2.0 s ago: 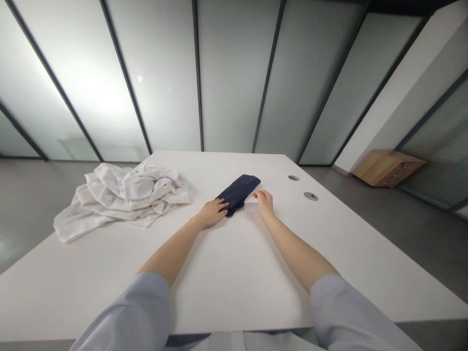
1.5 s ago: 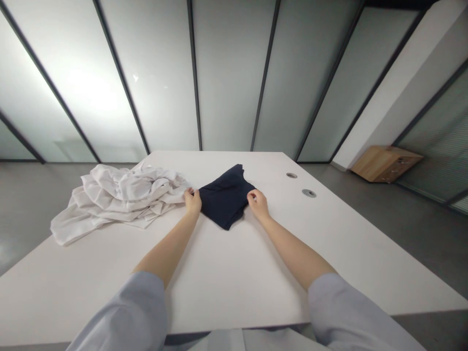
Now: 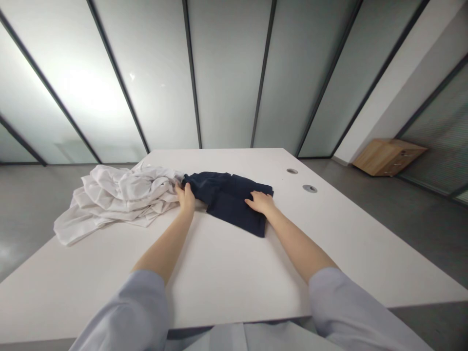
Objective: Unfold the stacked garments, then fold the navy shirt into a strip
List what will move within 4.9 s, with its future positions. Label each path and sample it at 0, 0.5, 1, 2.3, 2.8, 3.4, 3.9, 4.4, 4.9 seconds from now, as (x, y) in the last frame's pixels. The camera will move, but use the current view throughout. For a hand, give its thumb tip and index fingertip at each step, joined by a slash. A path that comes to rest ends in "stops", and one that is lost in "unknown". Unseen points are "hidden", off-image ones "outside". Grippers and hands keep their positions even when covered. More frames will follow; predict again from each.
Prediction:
navy short-sleeved shirt: (230, 198) (239, 204) (239, 204) (238, 204) (252, 198) (238, 212) (183, 143) (154, 179) (133, 206)
right hand: (245, 200)/(248, 196) (261, 195)/(265, 192) (262, 194)/(265, 191) (245, 194)/(243, 194) (270, 186)/(275, 187) (242, 188)/(237, 200) (264, 185)/(259, 194) (261, 185)/(258, 195) (255, 191)/(255, 196)

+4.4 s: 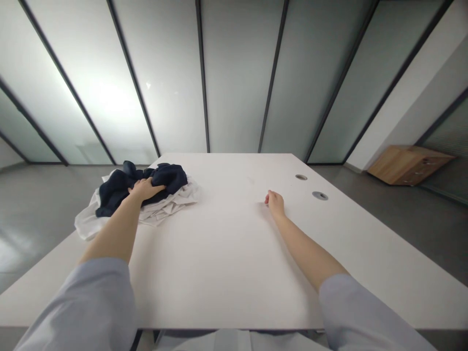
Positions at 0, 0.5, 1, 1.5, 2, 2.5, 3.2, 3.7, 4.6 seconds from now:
navy short-sleeved shirt: (166, 181) (145, 205) stops
right hand: (269, 190)/(266, 199) (263, 195)/(263, 200) (257, 202)/(256, 200) (246, 211)/(253, 199) unknown

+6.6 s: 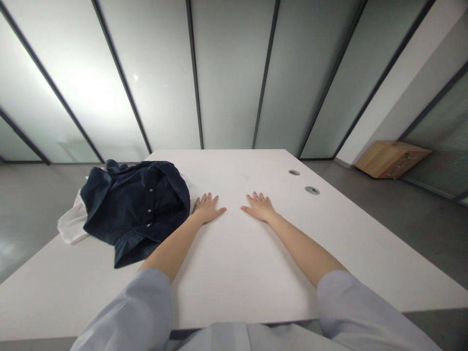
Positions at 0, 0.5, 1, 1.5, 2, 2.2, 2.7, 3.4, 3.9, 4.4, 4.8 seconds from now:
navy short-sleeved shirt: (135, 206) (135, 206) (135, 206) (135, 206) (135, 206) (135, 206) (135, 206) (135, 206) (135, 206) (155, 195) (205, 205)

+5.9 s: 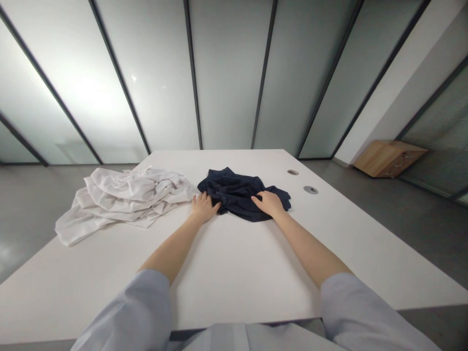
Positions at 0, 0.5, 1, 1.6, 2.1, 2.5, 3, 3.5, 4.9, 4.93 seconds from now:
navy short-sleeved shirt: (238, 194) (231, 193) (237, 191) (230, 189) (229, 191) (229, 193) (229, 197) (227, 196) (226, 204) (227, 204)
left hand: (219, 203)/(214, 198) (226, 208)/(222, 199) (228, 208)/(227, 205) (210, 202)/(210, 194) (223, 205)/(222, 200) (220, 206)/(216, 199) (220, 201)/(218, 203) (229, 213)/(220, 198) stops
right hand: (253, 197)/(256, 198) (240, 210)/(240, 200) (252, 196)/(259, 189) (254, 200)/(254, 192) (251, 198)/(256, 194) (258, 193)/(254, 194) (255, 194)/(253, 197) (247, 207)/(247, 198) (250, 201)/(246, 194) (250, 201)/(247, 195)

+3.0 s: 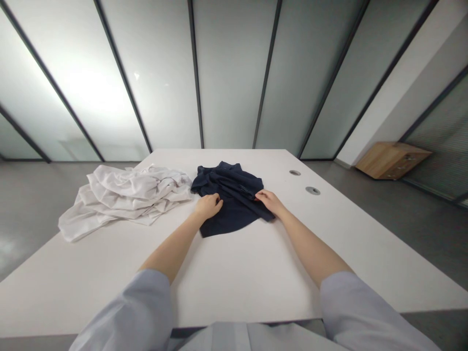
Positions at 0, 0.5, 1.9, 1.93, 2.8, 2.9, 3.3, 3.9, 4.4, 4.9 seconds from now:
navy short-sleeved shirt: (231, 196) (229, 195) (228, 203) (228, 203) (233, 209) (233, 208) (234, 210) (239, 220) (238, 215) (236, 215)
left hand: (222, 200)/(219, 202) (230, 212)/(222, 196) (227, 210)/(222, 197) (228, 211)/(224, 198) (227, 209)/(223, 197) (223, 205)/(216, 194) (221, 206)/(210, 196) (230, 196)/(224, 193) (225, 202)/(215, 184) (227, 205)/(218, 185)
right hand: (257, 193)/(255, 197) (249, 207)/(249, 197) (251, 200)/(248, 194) (252, 201)/(249, 195) (248, 205)/(245, 199) (248, 204)/(248, 197) (251, 203)/(253, 194) (253, 197)/(254, 194) (250, 189)/(256, 186) (241, 200)/(245, 193)

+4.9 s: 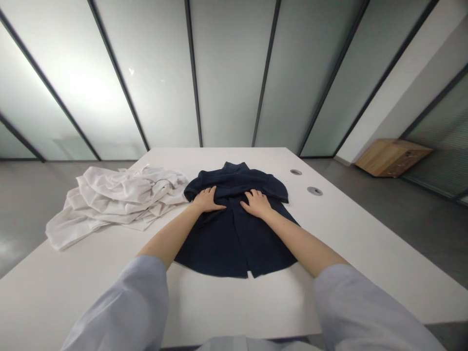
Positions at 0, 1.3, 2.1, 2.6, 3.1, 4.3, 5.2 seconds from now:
navy short-sleeved shirt: (235, 218) (239, 235) (239, 239) (240, 239) (242, 239) (238, 239) (237, 239)
left hand: (226, 207)/(217, 187) (224, 203)/(214, 192) (221, 204)/(218, 196) (220, 205)/(216, 197) (221, 205)/(217, 195) (221, 205)/(217, 195) (192, 190)/(190, 182)
right hand: (240, 202)/(245, 194) (249, 197)/(251, 189) (264, 196)/(262, 189) (282, 189)/(279, 193) (293, 176)/(289, 178) (254, 197)/(257, 190) (255, 198)/(257, 191)

